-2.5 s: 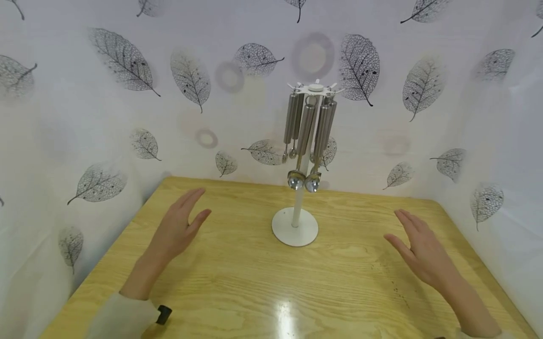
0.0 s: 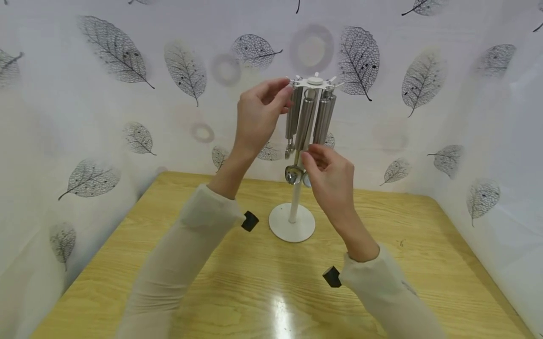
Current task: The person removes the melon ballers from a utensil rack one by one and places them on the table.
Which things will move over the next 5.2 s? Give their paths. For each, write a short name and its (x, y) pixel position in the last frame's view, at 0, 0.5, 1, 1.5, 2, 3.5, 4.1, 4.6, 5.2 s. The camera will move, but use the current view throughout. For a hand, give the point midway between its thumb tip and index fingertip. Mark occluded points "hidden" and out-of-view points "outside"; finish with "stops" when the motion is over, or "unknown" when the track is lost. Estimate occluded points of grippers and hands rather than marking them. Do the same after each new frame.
large steel melon baller: (301, 136) (299, 136) (301, 139) (300, 140) (320, 158) (356, 206) (349, 221) (345, 230) (339, 239)
right hand: (304, 151) (297, 145) (295, 145) (294, 146) (312, 160) (353, 206) (347, 218) (344, 227) (338, 233)

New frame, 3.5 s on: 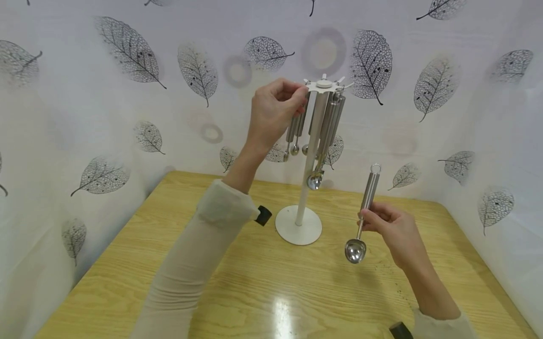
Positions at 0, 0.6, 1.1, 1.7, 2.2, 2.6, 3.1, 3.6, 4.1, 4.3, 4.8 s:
large steel melon baller: (366, 210) (358, 225) (354, 234) (347, 243) (347, 247) stops
right hand: (362, 210) (356, 222) (352, 231) (346, 236) (345, 238) (344, 240) (343, 242) (344, 241) (350, 215) (350, 199) (336, 169)

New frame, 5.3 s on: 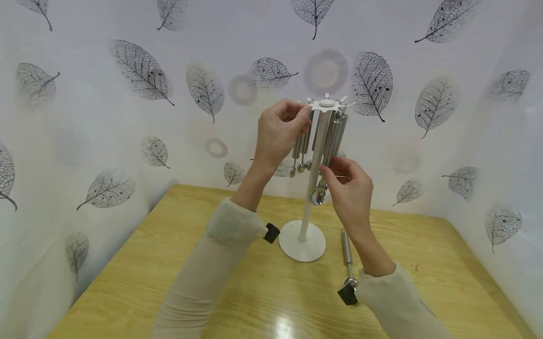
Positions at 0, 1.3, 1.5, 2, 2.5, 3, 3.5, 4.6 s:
large steel melon baller: (328, 156) (371, 168) (382, 179) (400, 201) (400, 217) (387, 238) (377, 255) (368, 265)
right hand: (326, 163) (367, 167) (378, 178) (396, 199) (398, 214) (384, 233) (375, 249) (366, 257)

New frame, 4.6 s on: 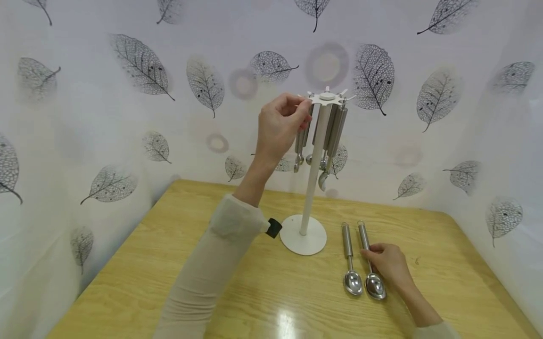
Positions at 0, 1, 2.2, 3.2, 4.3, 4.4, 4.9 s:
large steel melon baller: (334, 146) (334, 146) (334, 146) (334, 146) (335, 148) (337, 146) (360, 156)
right hand: (366, 251) (367, 250) (354, 168) (339, 147) (332, 145) (334, 144) (355, 152)

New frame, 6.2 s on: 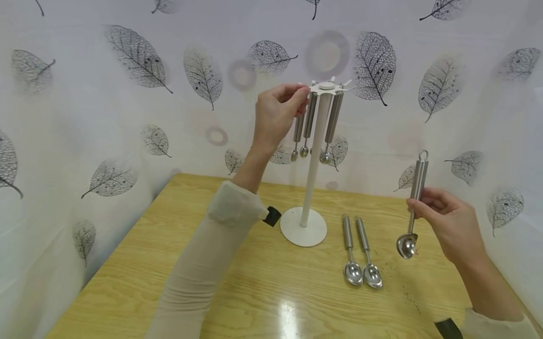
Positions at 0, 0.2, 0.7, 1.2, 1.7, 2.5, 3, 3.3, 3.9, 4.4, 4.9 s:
large steel melon baller: (415, 203) (417, 210) (414, 224) (406, 234) (394, 245) (386, 251) stops
right hand: (411, 200) (414, 206) (410, 218) (402, 227) (392, 236) (383, 239) (381, 241) (379, 241) (379, 241) (381, 236) (373, 204)

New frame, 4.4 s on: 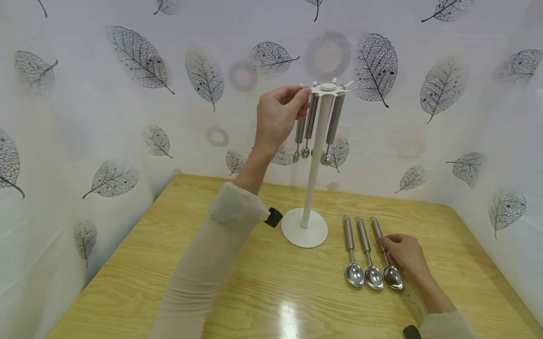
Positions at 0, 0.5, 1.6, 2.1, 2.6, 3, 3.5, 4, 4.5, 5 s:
small steel melon baller: (333, 129) (333, 129) (333, 129) (333, 129) (336, 130) (348, 126) (367, 138) (385, 171) (406, 201) (409, 223)
right hand: (383, 238) (375, 205) (344, 137) (336, 131) (334, 129) (345, 127) (362, 139) (379, 173) (402, 201) (407, 221)

